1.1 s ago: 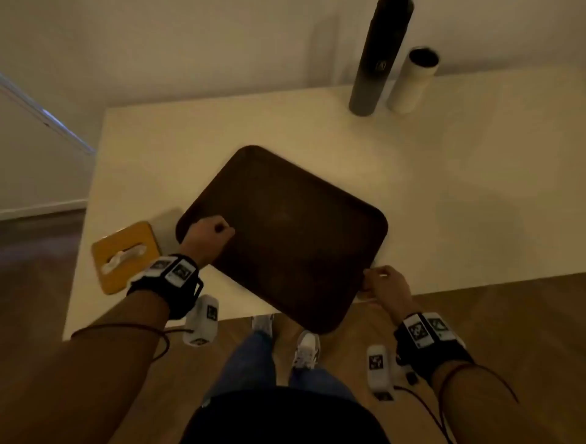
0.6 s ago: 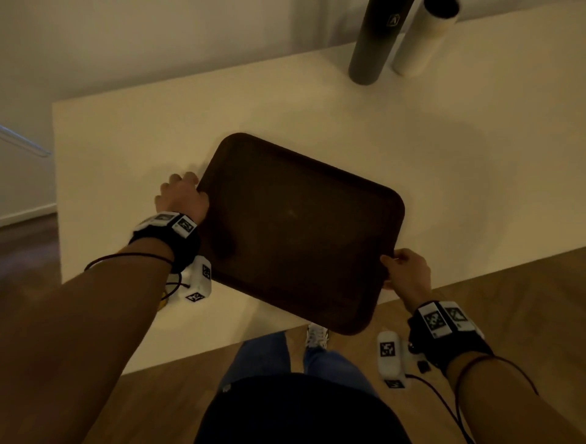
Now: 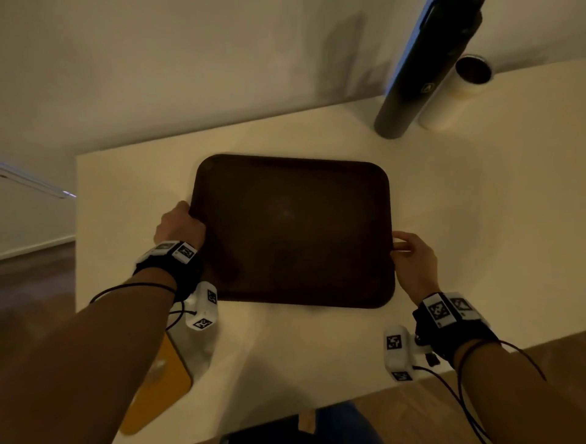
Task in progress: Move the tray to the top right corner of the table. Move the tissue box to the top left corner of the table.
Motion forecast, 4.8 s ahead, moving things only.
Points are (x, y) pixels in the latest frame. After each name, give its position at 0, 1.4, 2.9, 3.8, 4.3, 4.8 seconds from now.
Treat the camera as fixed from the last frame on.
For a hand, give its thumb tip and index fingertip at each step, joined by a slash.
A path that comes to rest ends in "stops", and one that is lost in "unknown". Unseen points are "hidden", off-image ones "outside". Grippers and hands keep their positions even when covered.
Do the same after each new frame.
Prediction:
dark brown tray: (292, 230) (285, 172) (289, 170) stops
tissue box with orange lid: (154, 383) (154, 383) (149, 370) (86, 205) (85, 163) (87, 164)
left hand: (194, 224)/(191, 217) (192, 187)/(192, 189) (102, 361)/(113, 354) (44, 196)/(61, 201) (50, 153)/(60, 159) (24, 150)/(38, 154)
right hand: (393, 251)/(389, 234) (384, 163)/(373, 150) (189, 382)/(195, 346) (110, 204)/(118, 199) (104, 158)/(113, 160) (122, 155)/(141, 153)

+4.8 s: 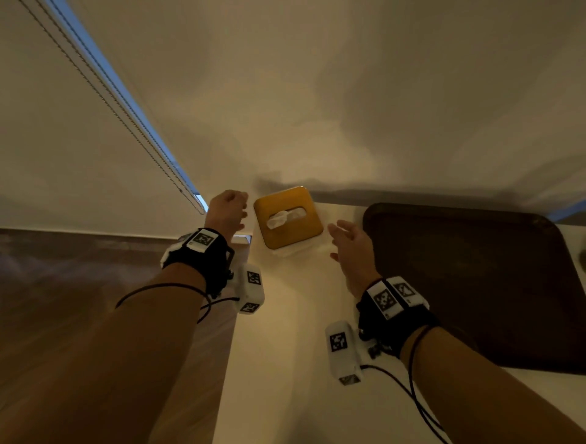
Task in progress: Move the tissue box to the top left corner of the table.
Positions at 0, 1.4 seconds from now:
tissue box with orange lid: (288, 218) (284, 207)
right hand: (330, 223)/(336, 220) (312, 229)/(312, 223)

